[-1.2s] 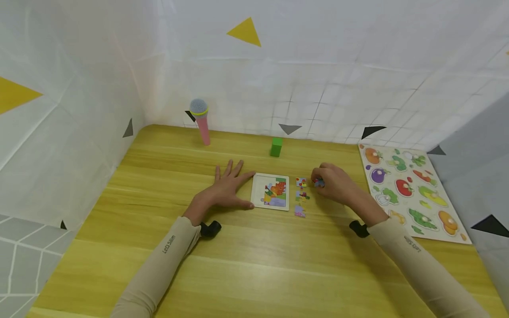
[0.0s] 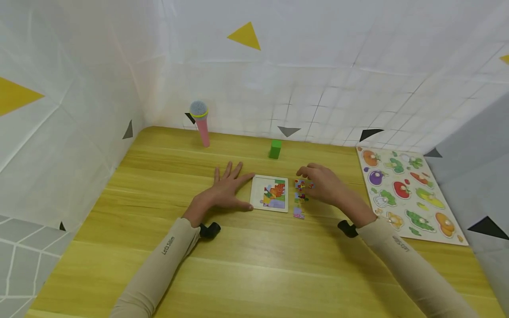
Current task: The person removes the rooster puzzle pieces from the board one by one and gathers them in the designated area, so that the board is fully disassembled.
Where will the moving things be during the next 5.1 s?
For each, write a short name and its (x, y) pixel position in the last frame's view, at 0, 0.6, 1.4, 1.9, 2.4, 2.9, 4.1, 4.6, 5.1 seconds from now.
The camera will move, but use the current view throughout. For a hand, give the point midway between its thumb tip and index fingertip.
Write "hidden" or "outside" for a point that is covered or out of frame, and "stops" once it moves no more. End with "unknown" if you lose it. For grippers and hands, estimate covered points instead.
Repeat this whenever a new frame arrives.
dark green and orange puzzle piece: (269, 192) (269, 192) (269, 192) (270, 192) (270, 191) (270, 191) (270, 191) (279, 188) (294, 190)
right hand: (304, 184) (291, 185) (275, 191) (272, 194) (271, 195) (271, 196) (272, 194) (281, 196) (295, 194)

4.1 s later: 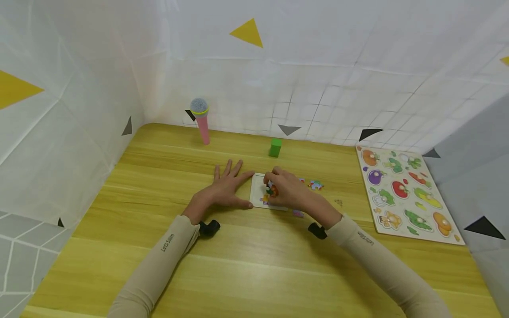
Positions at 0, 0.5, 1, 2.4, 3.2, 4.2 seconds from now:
dark green and orange puzzle piece: (270, 189) (279, 186) (294, 189) (314, 194) stops
right hand: (272, 192) (281, 194) (295, 192) (316, 199) (320, 202) (308, 199)

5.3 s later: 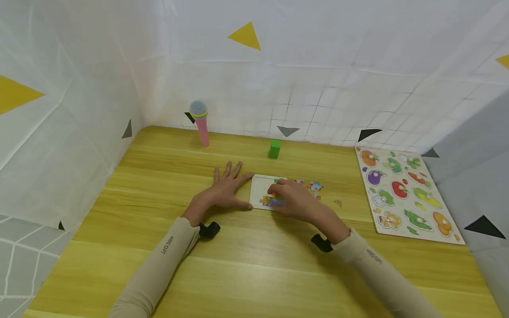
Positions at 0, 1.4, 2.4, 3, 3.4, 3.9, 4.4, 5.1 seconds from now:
yellow and purple puzzle piece: (267, 201) (265, 200) (265, 200) (267, 199) (270, 199) (277, 201) (287, 204) (305, 207)
right hand: (276, 202) (267, 204) (267, 203) (268, 201) (272, 200) (279, 205) (287, 207) (303, 210)

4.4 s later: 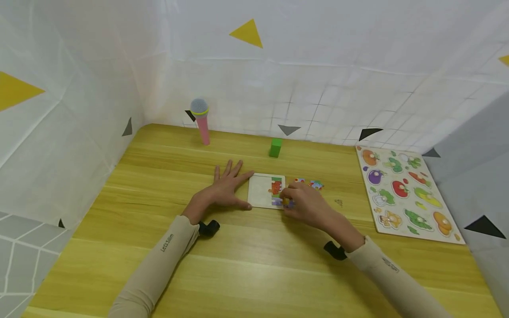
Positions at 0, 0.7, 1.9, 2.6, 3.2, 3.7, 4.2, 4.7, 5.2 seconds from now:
yellow and purple puzzle piece: (288, 203) (306, 206) (318, 213) stops
right hand: (288, 206) (304, 209) (318, 213) (317, 215) (307, 204) (297, 197) (289, 190) (281, 187) (277, 186)

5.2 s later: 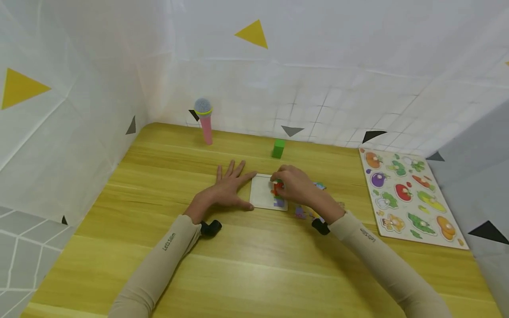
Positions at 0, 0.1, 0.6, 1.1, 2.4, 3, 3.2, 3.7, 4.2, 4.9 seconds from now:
green and red puzzle piece: (278, 184) (278, 184) (279, 184) (279, 183) (283, 177) (295, 179) (300, 178) (309, 179) (322, 179) (334, 182)
right hand: (279, 187) (279, 188) (280, 189) (281, 188) (284, 178) (296, 180) (300, 180) (310, 182) (323, 182) (335, 185)

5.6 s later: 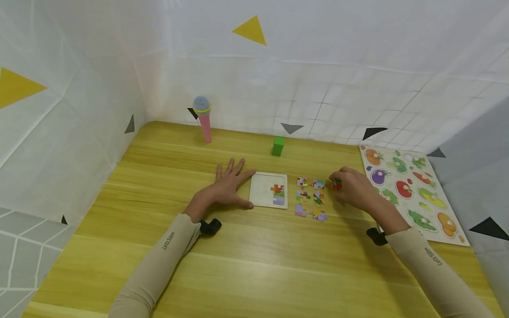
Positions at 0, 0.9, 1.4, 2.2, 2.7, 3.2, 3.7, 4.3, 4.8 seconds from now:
right hand: (338, 187) (333, 184) (322, 184) (302, 183) (292, 185) (285, 188) (280, 191) stops

